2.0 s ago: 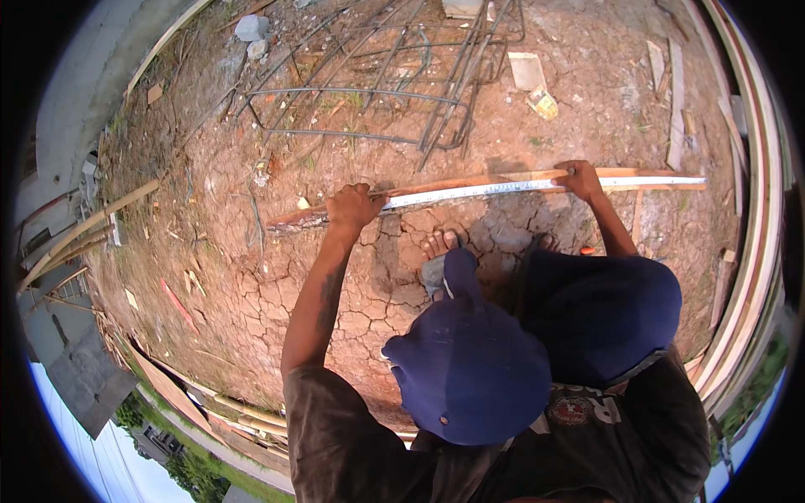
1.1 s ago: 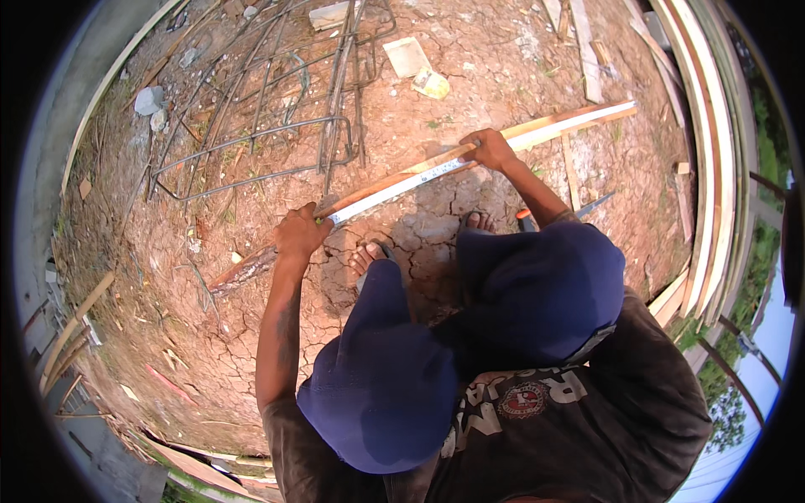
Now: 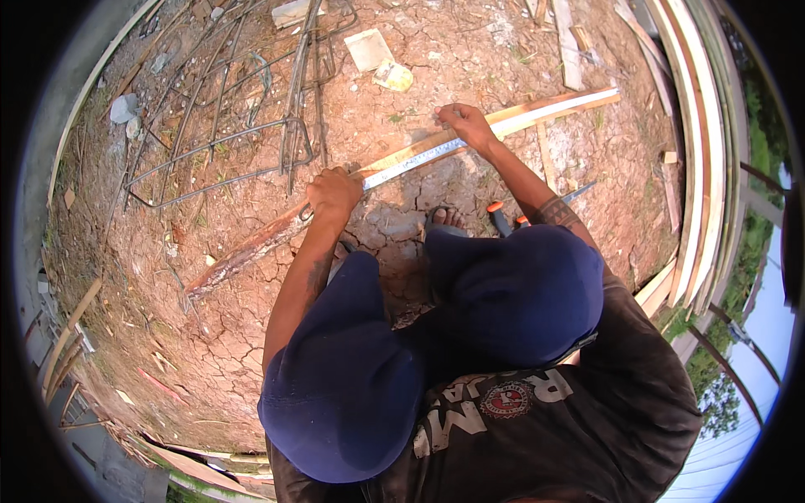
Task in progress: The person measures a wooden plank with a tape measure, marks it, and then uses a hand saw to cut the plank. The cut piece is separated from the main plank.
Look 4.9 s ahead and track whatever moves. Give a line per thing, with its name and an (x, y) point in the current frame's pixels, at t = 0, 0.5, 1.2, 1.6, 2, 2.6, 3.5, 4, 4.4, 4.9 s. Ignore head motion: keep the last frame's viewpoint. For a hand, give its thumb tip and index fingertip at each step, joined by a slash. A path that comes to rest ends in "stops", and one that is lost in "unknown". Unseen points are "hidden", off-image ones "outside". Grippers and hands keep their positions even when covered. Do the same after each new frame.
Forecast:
yellow and black tape measure: (346, 187) (344, 185) (322, 202) (332, 204) stops
left hand: (367, 180)/(334, 175) (372, 176)/(335, 179) (361, 177)/(360, 147) (374, 186)/(406, 160) (388, 188)/(409, 161) (392, 188)/(411, 163) (389, 186)/(413, 159) stops
right hand: (438, 117)/(439, 118) (441, 148)/(436, 141) (443, 151)/(435, 143) (442, 149)/(434, 143) (441, 151)/(434, 143) (445, 150)/(436, 144) (442, 149)/(434, 146) (441, 145)/(431, 138) stops

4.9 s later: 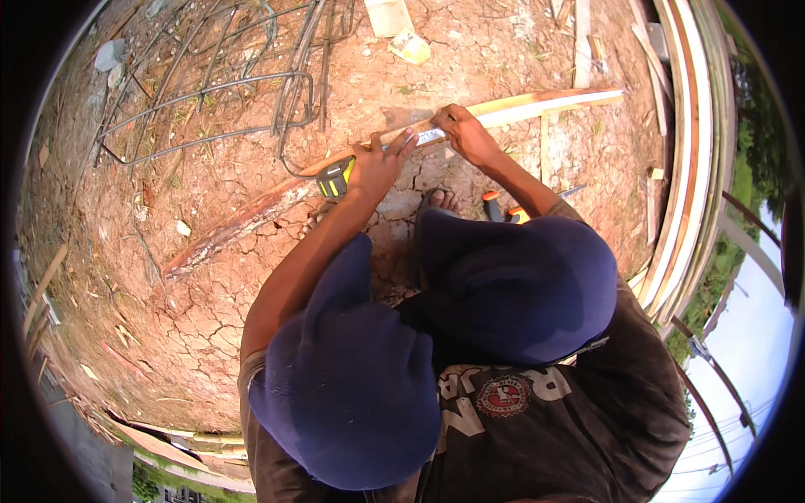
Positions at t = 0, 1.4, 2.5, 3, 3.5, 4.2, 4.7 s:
yellow and black tape measure: (336, 179) (336, 179) (336, 179) (336, 179) (336, 179) (392, 178) (356, 200)
left hand: (385, 160)/(416, 134) (386, 157)/(415, 133) (388, 160)/(411, 133) (387, 160)/(411, 133) (381, 159)/(410, 135) (370, 186)/(377, 159) (345, 213)/(348, 168)
right hand: (445, 128)/(433, 120) (449, 124)/(438, 115) (445, 126)/(433, 116) (443, 122)/(430, 111) (463, 112)/(462, 99) (474, 155)/(476, 152) (477, 184)/(476, 205)

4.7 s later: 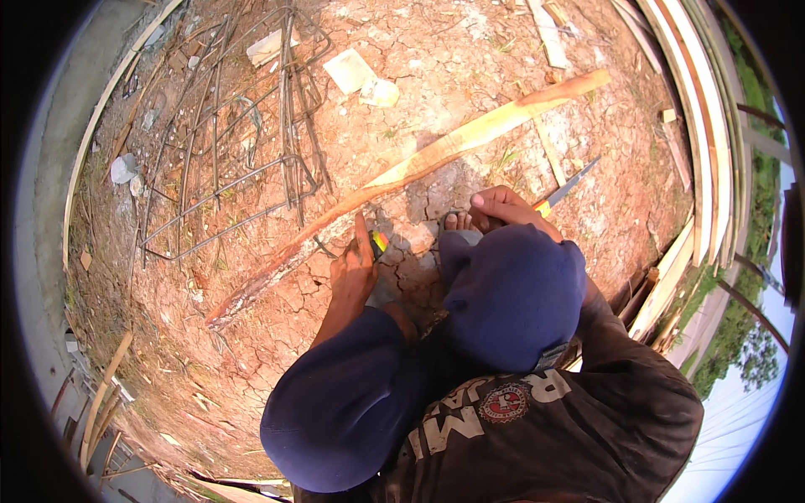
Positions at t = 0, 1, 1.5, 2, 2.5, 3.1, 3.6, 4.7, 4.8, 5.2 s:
long wooden plank with bark edge: (398, 176) (407, 169) (419, 165) (433, 166) (417, 196) (340, 104) (348, 100) (340, 99) stops
yellow and black tape measure: (376, 244) (185, 289) stops
orange-handled hand saw: (543, 206) (543, 206) (543, 206) (533, 206) (543, 218) (572, 190) (601, 195) (389, 151) (390, 155) (388, 140)
left hand: (370, 258)/(359, 219) (407, 164)/(387, 161) (415, 161)/(392, 168) (418, 173)/(392, 167) (431, 193)/(407, 178) (364, 88)/(339, 90) (365, 81)/(345, 84) (356, 78)/(339, 86) stops
right hand: (465, 202)/(472, 221) (451, 128)/(455, 105) (523, 243)/(516, 253) (513, 208)/(503, 225) (526, 224)/(522, 229) (555, 210)/(570, 202) (590, 214)/(587, 214) (386, 193)/(394, 198) (386, 199)/(394, 203) (387, 190)/(393, 187)

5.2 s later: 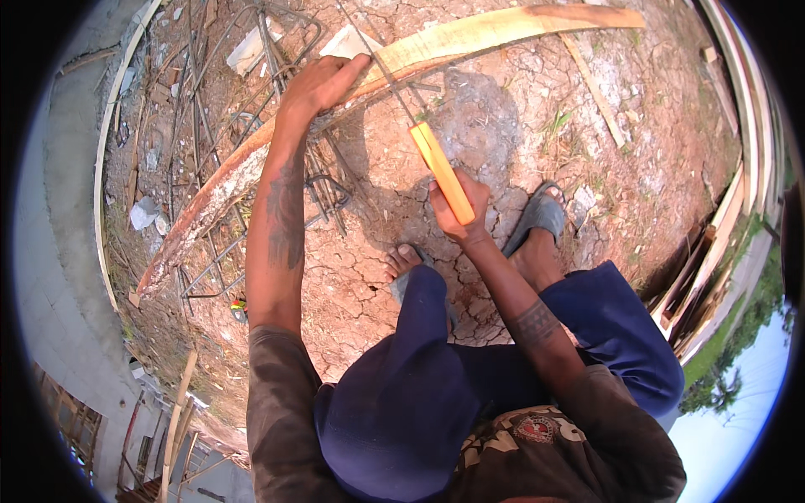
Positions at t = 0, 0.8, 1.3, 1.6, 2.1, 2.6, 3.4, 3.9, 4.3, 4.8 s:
long wooden plank with bark edge: (352, 78) (345, 80) stops
orange-handled hand saw: (424, 138) (428, 133) (449, 157) (448, 173) (454, 172) (437, 148) (439, 138) (432, 134) (451, 179) (428, 123)
left hand: (369, 59)/(344, 66) (370, 56)/(347, 66) (371, 57)/(352, 71) (356, 52)/(337, 60) (353, 53)/(336, 73) (353, 55)/(336, 75) (353, 52)/(339, 71) (375, 76)/(347, 51) (347, 103)/(328, 63) (362, 108)/(333, 68)
right hand: (433, 190)/(439, 184) (443, 187)/(445, 184) (462, 210)/(465, 206) (456, 215)/(458, 211) (461, 215)/(464, 213) (449, 199)/(451, 193) (449, 190)/(452, 184) (438, 180)/(439, 172) (453, 212)/(455, 204) (441, 177)/(443, 168)

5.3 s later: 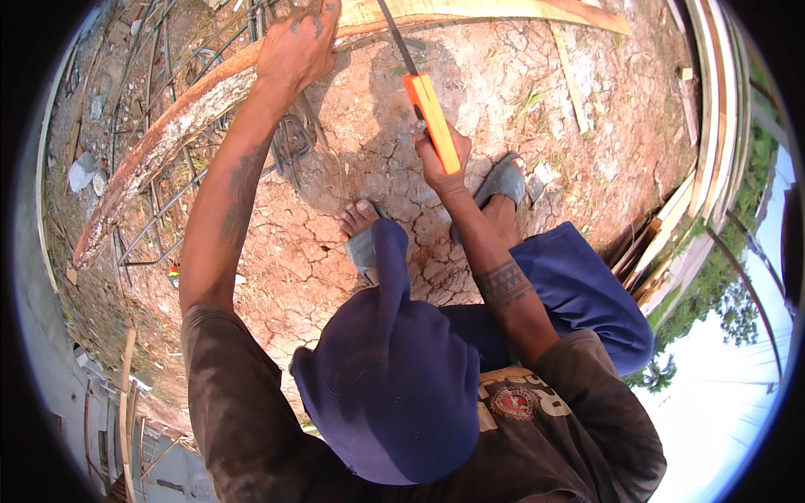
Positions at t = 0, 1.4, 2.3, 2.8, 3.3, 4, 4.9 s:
orange-handled hand saw: (419, 89) (444, 140) (418, 60) (463, 188) (472, 200) (449, 111) (445, 149)
right hand: (419, 141)/(419, 127) (459, 189)/(454, 178) (437, 152)/(436, 155) (451, 204)/(449, 199) (470, 241)/(468, 233) (458, 174)/(458, 176) (456, 217)/(457, 224)

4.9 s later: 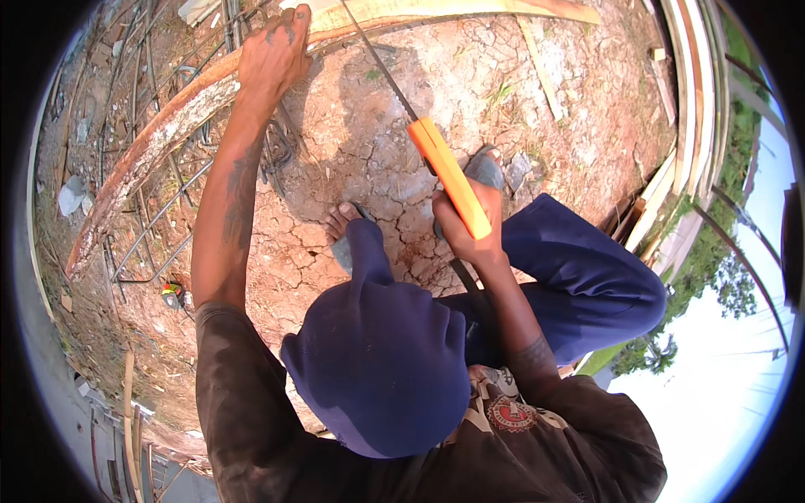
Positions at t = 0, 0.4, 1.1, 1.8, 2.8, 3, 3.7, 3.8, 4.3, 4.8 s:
orange-handled hand saw: (425, 133) (418, 89) (408, 114) (449, 201) (424, 129) (413, 127) (434, 184) (399, 99) (441, 181) (408, 126)
left hand: (307, 49)/(303, 12) (310, 41)/(308, 8) (299, 42)/(301, 13) (296, 37)/(297, 10) (306, 40)/(303, 7) (303, 45)/(299, 15) (307, 50)/(304, 7) (314, 52)/(311, 8) (309, 43)/(304, 13) (304, 43)/(301, 9)
right hand: (439, 197)/(441, 204) (427, 151)/(432, 159) (417, 173)/(420, 182) (453, 241)/(446, 225) (430, 198)/(428, 196) (419, 191)/(417, 191) (431, 227)/(433, 226) (403, 167)/(411, 178) (432, 217)/(429, 212) (417, 188)/(425, 197)

